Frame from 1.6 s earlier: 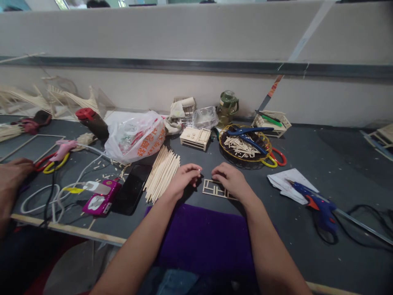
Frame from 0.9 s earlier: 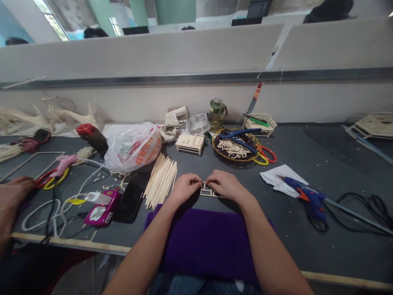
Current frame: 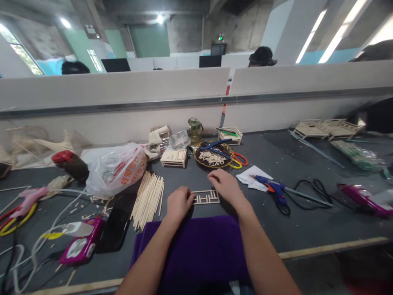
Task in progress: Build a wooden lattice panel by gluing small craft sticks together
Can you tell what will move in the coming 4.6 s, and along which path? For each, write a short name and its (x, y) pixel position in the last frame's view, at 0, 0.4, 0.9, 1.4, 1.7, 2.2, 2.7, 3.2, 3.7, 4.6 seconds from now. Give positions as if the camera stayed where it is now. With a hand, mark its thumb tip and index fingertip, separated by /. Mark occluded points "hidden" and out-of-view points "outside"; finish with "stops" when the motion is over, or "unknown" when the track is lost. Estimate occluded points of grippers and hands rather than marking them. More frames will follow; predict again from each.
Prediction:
blue hot glue gun: (274, 188) (274, 188) (273, 184) (262, 171) (219, 179) (210, 184) (210, 184) (211, 183) (211, 183) (209, 188)
short wooden stick piece: hidden hidden (189, 189) (188, 184) (185, 185) (184, 185) (185, 185) (184, 184) (183, 184) (180, 184)
left hand: (193, 194)/(191, 197) (191, 194)/(190, 197) (190, 187)/(188, 192) (188, 186)/(188, 184) (188, 186)/(187, 186) (187, 186)/(185, 187) (187, 187)/(186, 187) (187, 186)/(186, 186) (187, 186)/(186, 186) (181, 183)/(180, 186)
right hand: (212, 178)/(209, 180) (281, 183)/(285, 192) (273, 188)/(281, 197) (254, 180)/(260, 177) (212, 187)/(212, 182) (208, 192)/(208, 195) (207, 193)/(207, 191) (208, 193)/(207, 189) (208, 192)/(207, 190) (206, 198)/(205, 189)

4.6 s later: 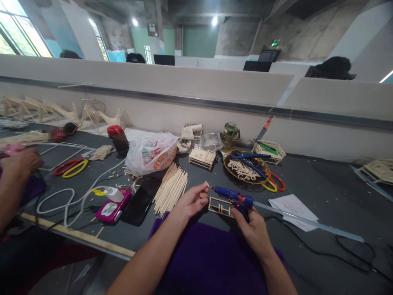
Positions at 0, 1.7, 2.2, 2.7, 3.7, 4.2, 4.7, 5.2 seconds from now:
blue hot glue gun: (238, 200) (306, 203) (318, 213) (318, 214) (319, 218) (341, 224) (299, 214) (291, 212)
short wooden stick piece: (207, 184) (211, 187) (213, 188) stops
white paper tissue: (295, 211) (295, 211) (295, 211) (295, 211) (300, 203) (290, 203) (276, 203) (268, 203)
left hand: (207, 184)/(206, 187) (213, 187)/(209, 190) (216, 189)/(211, 191) stops
right hand: (233, 209)/(232, 199) (296, 211)/(299, 217) (319, 217)/(316, 228) unknown

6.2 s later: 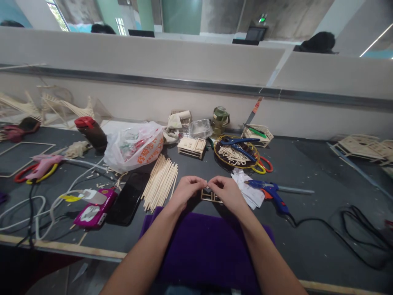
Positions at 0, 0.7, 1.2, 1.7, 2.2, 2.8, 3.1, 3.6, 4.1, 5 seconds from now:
left hand: (210, 183)/(207, 186) (207, 185)/(204, 186) (199, 188)/(201, 190) (201, 190)/(201, 191) (200, 191)/(201, 193) (199, 191)/(201, 193) (199, 191)/(201, 193) (200, 191)/(201, 193) (200, 189)/(201, 191) (200, 189)/(203, 191)
right hand: (210, 184)/(209, 188) (208, 185)/(210, 190) (207, 190)/(209, 195) (207, 190)/(209, 196) (206, 191)/(209, 196) (206, 191)/(209, 197) (206, 190)/(209, 197) (210, 188)/(211, 190) (206, 191)/(204, 192) (213, 192)/(204, 190)

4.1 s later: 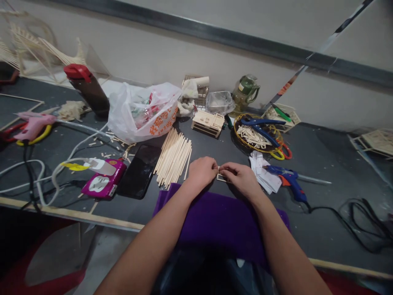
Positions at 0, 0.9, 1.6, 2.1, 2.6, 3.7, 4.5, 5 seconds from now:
wooden lattice panel: (228, 176) (230, 175) (230, 175) (232, 175) (238, 176) (238, 176) (233, 175) (232, 175)
left hand: (216, 169)/(216, 171) (217, 169)/(219, 170) (217, 169)/(218, 170) (217, 168)/(218, 171) (211, 151)/(214, 145) (214, 148)/(210, 145) (217, 165)/(219, 168) (217, 168)/(220, 170)
right hand: (223, 171)/(219, 172) (231, 173)/(220, 170) (229, 172)/(218, 168) (237, 168)/(227, 166) (293, 159)/(287, 157) (256, 166)/(248, 164) (228, 172)/(219, 170) (228, 172)/(219, 170)

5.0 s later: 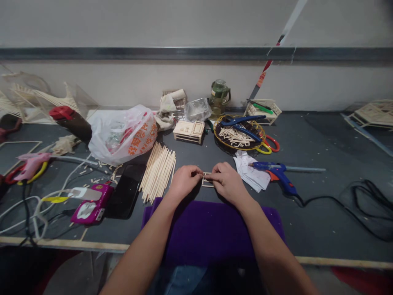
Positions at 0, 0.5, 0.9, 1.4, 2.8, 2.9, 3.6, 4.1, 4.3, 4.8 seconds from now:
short wooden stick piece: (203, 174) (203, 173) (203, 173) (203, 173) (204, 175) (204, 176) (204, 175) (203, 176) (203, 176) (195, 162)
left hand: (200, 176)/(204, 177) (202, 175)/(204, 178) (202, 176)/(204, 178) (201, 176)/(204, 178) (200, 177)/(207, 180) (200, 178)/(207, 180) (199, 177)/(207, 179) (198, 177)/(204, 181) (197, 177)/(204, 180) (196, 162)/(194, 158)
right hand: (212, 178)/(203, 177) (212, 178)/(202, 177) (212, 178)/(202, 177) (211, 179)/(202, 178) (215, 178)/(206, 178) (215, 178)/(206, 178) (217, 177)/(208, 178) (217, 181)/(209, 185) (217, 181)/(209, 184) (236, 163)/(230, 156)

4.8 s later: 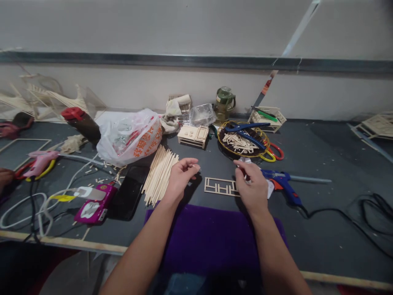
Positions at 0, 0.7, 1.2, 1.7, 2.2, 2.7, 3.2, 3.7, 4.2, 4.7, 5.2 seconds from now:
blue hot glue gun: (280, 180) (280, 180) (287, 179) (294, 169) (258, 174) (284, 185) stops
short wooden stick piece: (198, 167) hidden hidden (196, 160) (199, 163) (198, 163) (199, 166) (193, 165) (207, 169) (218, 183) (219, 186)
blue-handled cutters: (244, 132) (244, 132) (244, 132) (244, 132) (244, 132) (244, 132) (244, 132) (239, 129) (238, 190) (231, 204) (231, 207)
left hand: (200, 166)/(198, 163) (196, 159)/(190, 163) (196, 162)/(192, 156) (200, 165)/(197, 159) (201, 166)/(200, 163) (201, 166)/(199, 162) (200, 166)/(196, 166) (194, 166)/(192, 164) (210, 170)/(207, 171) (231, 187)/(231, 192) (232, 193)/(230, 201)
right hand: (240, 170)/(234, 163) (290, 187)/(293, 195) (288, 189)/(294, 191) (273, 179)/(280, 170) (243, 177)/(242, 175) (275, 189)/(281, 200) (281, 145)/(278, 144) (247, 135)/(247, 124) (250, 206)/(244, 182) (241, 222)/(236, 197) (240, 224)/(236, 198)

